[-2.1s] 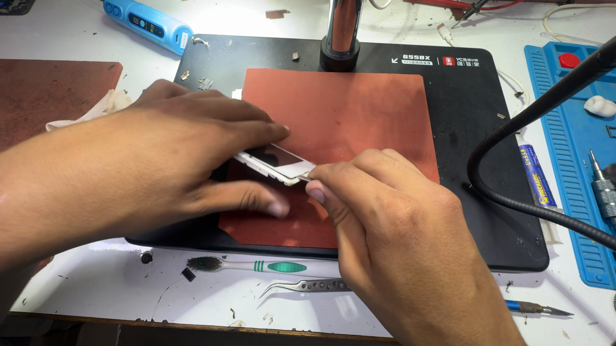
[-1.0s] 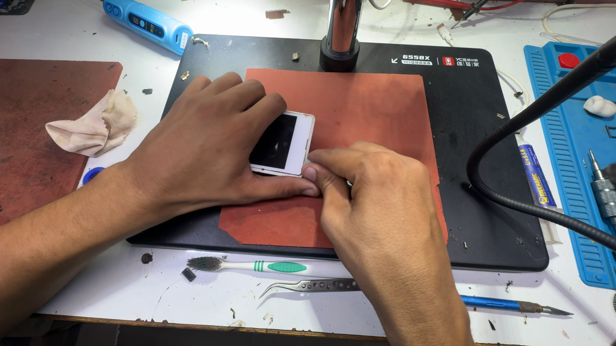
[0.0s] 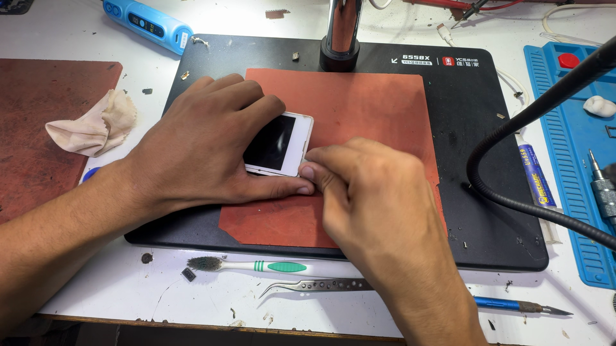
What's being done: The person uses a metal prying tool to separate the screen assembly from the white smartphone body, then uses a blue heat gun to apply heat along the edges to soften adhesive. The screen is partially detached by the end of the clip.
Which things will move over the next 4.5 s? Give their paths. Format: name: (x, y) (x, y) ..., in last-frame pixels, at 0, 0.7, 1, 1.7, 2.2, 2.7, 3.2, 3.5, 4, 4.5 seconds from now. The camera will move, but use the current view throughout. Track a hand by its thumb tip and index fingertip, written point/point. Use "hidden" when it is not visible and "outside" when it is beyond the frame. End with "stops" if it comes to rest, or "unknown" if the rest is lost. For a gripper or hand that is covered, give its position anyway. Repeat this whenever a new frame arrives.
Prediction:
white smartphone: (267, 141) (265, 143) (265, 141) (257, 133) (244, 125) (238, 122) (237, 128) (240, 130) stops
flat metal prying tool: hidden (301, 162) (302, 160) (306, 156) (308, 143) (299, 138) (289, 140) hidden hidden hidden
left hand: (301, 192)/(258, 129) (301, 198)/(258, 132) (303, 195)/(258, 130) (299, 186)/(267, 102) (279, 166)/(256, 82) (264, 168)/(259, 78) (275, 170)/(256, 107) (275, 171)/(278, 97) (275, 170)/(278, 99) (273, 170)/(270, 104)
right hand: (313, 165)/(313, 160) (313, 170)/(310, 165) (308, 165)/(310, 163) (308, 153)/(303, 147) (315, 148)/(310, 145) (304, 140)/(304, 133) (294, 142)/(307, 142) (294, 140)/(307, 143) (297, 131)/(312, 141) (297, 126)/(312, 141)

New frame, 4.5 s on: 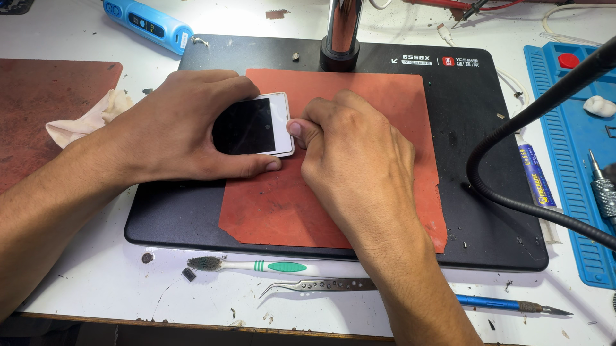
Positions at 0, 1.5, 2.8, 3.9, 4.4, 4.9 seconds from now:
white smartphone: (241, 127) (243, 126) (191, 64) (231, 74) (236, 55) (231, 62)
left hand: (271, 168)/(267, 102) (271, 166)/(263, 105) (71, 29)/(157, 38) (226, 39)/(237, 50) (287, 115)/(233, 35) (284, 118)/(238, 36)
right hand: (295, 125)/(310, 140) (291, 106)/(308, 125) (288, 121)/(289, 120) (310, 141)/(301, 129) (318, 136)/(307, 121) (319, 137)/(306, 116)

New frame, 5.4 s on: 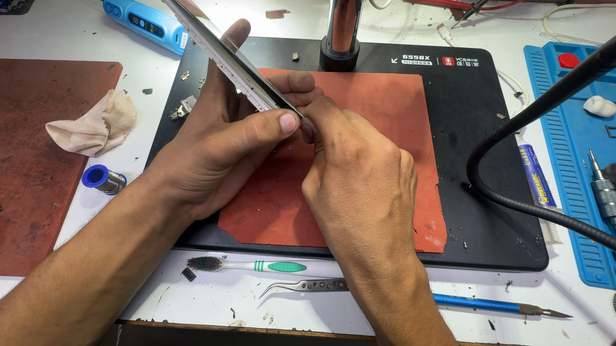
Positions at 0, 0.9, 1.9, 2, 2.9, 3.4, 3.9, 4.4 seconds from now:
white smartphone: (234, 62) (238, 62) (227, 54) (222, 51) (217, 50) (215, 50) (211, 47) (207, 47)
flat metal prying tool: (303, 116) (308, 111) hidden hidden (290, 116) (292, 113) (290, 104) (284, 108)
left hand: (283, 120)/(234, 27) (293, 130)/(237, 15) (261, 91)/(257, 45) (257, 81)/(262, 71) (243, 78)/(248, 43) (248, 83)/(243, 36) (245, 81)/(282, 51) (240, 71)/(274, 64)
right hand: (321, 132)/(308, 112) (323, 124)/(308, 99) (308, 114)/(299, 111) (303, 114)/(297, 102) (300, 123)/(300, 121) (302, 117)/(302, 127) (306, 111)/(303, 141) (294, 106)/(299, 133)

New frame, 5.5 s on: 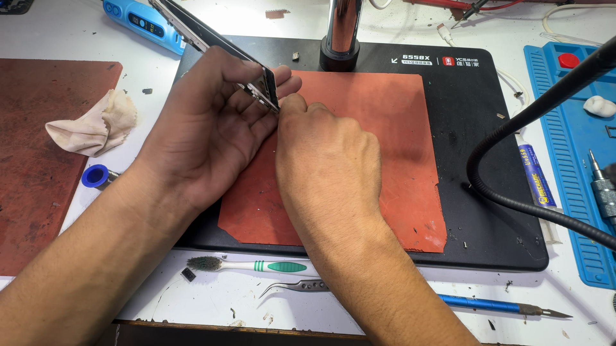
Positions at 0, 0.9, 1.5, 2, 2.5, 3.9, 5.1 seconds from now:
white smartphone: (214, 43) (201, 49) (195, 50) (198, 58) (193, 45) (195, 45) (170, 95)
flat metal prying tool: hidden (287, 105) (288, 103) (294, 82) (261, 93) (268, 97) (299, 133)
left hand: (248, 68)/(259, 73) (242, 78)/(267, 72) (240, 75)/(263, 71) (217, 69)/(259, 76) (197, 68)/(252, 51) (209, 85)/(246, 64) (239, 174)/(265, 118)
right hand: (297, 124)/(303, 123) (300, 129)/(300, 119) (305, 134)/(299, 111) (300, 90)/(310, 109) (270, 98)/(276, 82) (275, 107)/(278, 87) (306, 145)/(308, 130)

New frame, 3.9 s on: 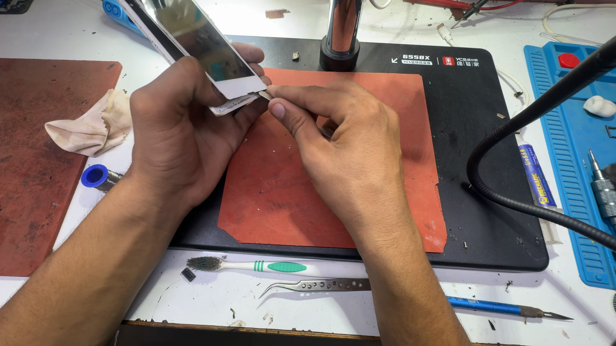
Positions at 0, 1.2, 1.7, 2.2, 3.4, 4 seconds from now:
white smartphone: (193, 43) (167, 93) (221, 113) (260, 134) (187, 136) (231, 122)
flat metal prying tool: (267, 96) (299, 132) hidden hidden (272, 102) (307, 25)
left hand: (208, 84)/(244, 63) (238, 173)/(264, 117) (223, 130)/(266, 131) (239, 123)/(266, 199) (140, 127)/(168, 92) (185, 121)/(224, 121)
right hand: (274, 106)/(277, 86) (305, 144)/(307, 130) (282, 170)/(297, 122) (294, 182)/(295, 133) (213, 125)/(246, 112) (288, 79)/(282, 71)

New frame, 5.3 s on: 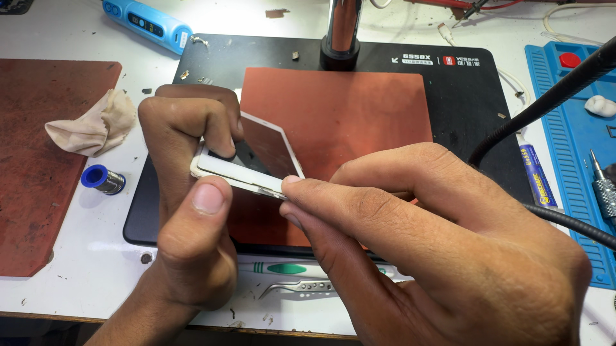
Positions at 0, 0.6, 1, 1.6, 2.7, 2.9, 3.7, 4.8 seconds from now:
white smartphone: (252, 159) (263, 163) (265, 167) (256, 157) (264, 92) (252, 85) (218, 111) (220, 107)
flat metal prying tool: (274, 194) (284, 199) (292, 199) (314, 215) (309, 111) hidden hidden hidden
left hand: (227, 171)/(219, 151) (260, 189)/(232, 158) (269, 199)/(240, 155) (244, 200)/(220, 160) (209, 38)/(240, 63) (190, 21)/(203, 67) (135, 63)/(185, 76) (136, 79)/(200, 40)
right hand: (299, 214)/(295, 184) (318, 251)/(301, 204) (319, 245)/(310, 197) (328, 238)/(330, 209) (346, 140)/(328, 94) (332, 154)/(309, 108) (322, 166)/(306, 150) (312, 150)/(309, 145)

